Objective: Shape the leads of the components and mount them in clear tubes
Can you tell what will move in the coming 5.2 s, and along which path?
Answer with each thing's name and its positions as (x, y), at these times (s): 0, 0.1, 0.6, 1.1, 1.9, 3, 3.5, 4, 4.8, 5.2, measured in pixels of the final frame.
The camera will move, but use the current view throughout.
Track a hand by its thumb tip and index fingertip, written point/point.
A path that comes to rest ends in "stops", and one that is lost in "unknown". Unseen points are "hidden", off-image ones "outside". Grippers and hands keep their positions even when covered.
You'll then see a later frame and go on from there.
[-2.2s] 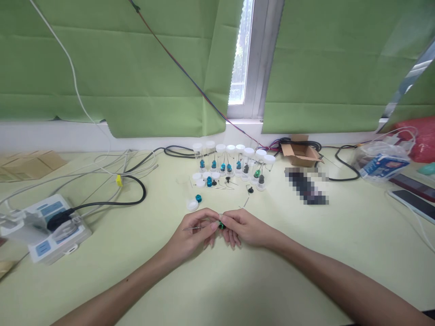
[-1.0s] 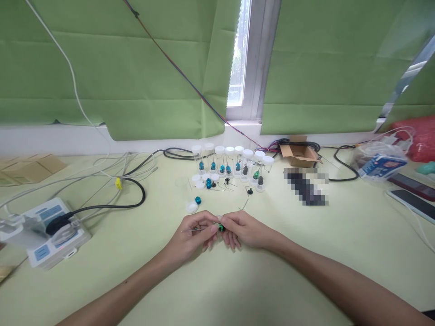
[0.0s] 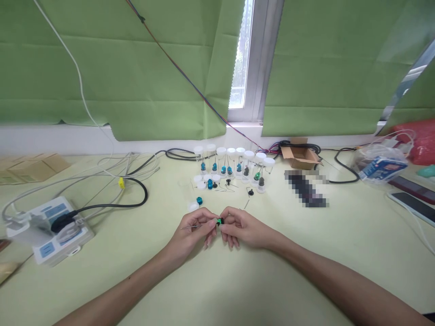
green component with wire leads: (220, 222) (219, 223) (219, 221) (220, 223) (219, 224) (218, 223) (222, 221) (224, 224) (225, 229) (225, 229)
clear tube with white end cap: (190, 198) (190, 198) (190, 198) (190, 198) (190, 198) (190, 198) (190, 198) (190, 198) (189, 200) (200, 209)
left hand: (217, 221)/(219, 225) (217, 221)/(218, 226) (216, 221)/(218, 225) (217, 221)/(218, 226) (218, 221)/(219, 227) (222, 226)/(223, 222) (220, 224)/(223, 217) (195, 209)/(194, 201) (199, 201)/(192, 200) (205, 213)/(203, 205)
right hand: (219, 226)/(221, 229) (219, 224)/(222, 232) (219, 226)/(222, 228) (219, 227)/(221, 229) (219, 225)/(222, 234) (226, 214)/(230, 227) (225, 217)/(222, 210) (224, 221)/(225, 225) stops

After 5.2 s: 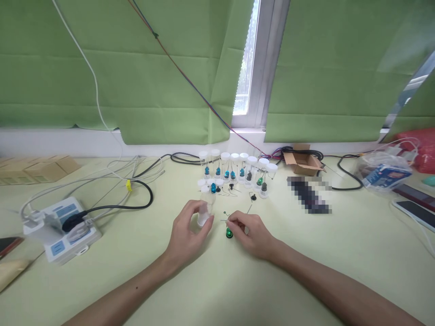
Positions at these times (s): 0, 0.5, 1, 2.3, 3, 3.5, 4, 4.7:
clear tube with white end cap: (205, 212) (214, 220) (215, 220) (219, 218) stops
left hand: (210, 216)/(208, 209) (215, 223)/(218, 213) stops
right hand: (229, 225)/(230, 230) (233, 219)/(234, 226) (234, 219)/(235, 225) (233, 220)/(233, 227) (233, 220)/(234, 227) (234, 218)/(235, 226) (236, 217)/(237, 224) (236, 215)/(236, 223)

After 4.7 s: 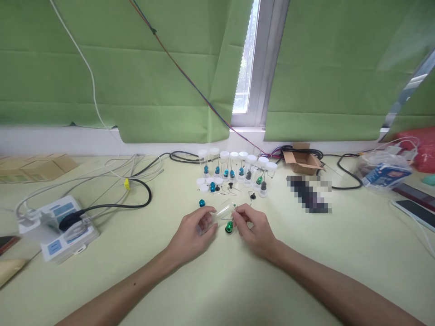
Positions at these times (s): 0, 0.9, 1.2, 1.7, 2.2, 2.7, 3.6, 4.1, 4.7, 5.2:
green component with wire leads: (229, 227) (226, 224) (235, 215) (243, 208) (235, 211) stops
right hand: (235, 214)/(235, 222) (236, 211)/(236, 219) (250, 202)/(248, 208) (259, 196)/(257, 202) (251, 198)/(249, 206) (250, 196)/(249, 204) (249, 197)/(247, 206) stops

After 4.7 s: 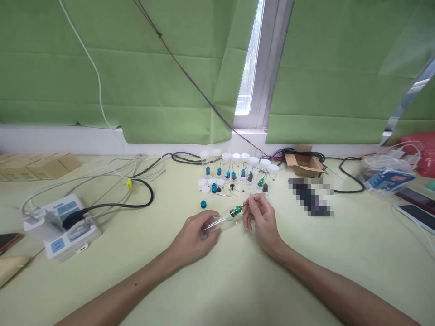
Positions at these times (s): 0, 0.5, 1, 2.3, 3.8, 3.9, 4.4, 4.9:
green component with wire leads: (236, 211) (236, 211) (237, 212) (232, 217) (224, 220) stops
right hand: (249, 198)/(249, 207) (248, 199)/(247, 207) (247, 199)/(246, 207) (245, 200)/(245, 218) (238, 205)/(244, 215) stops

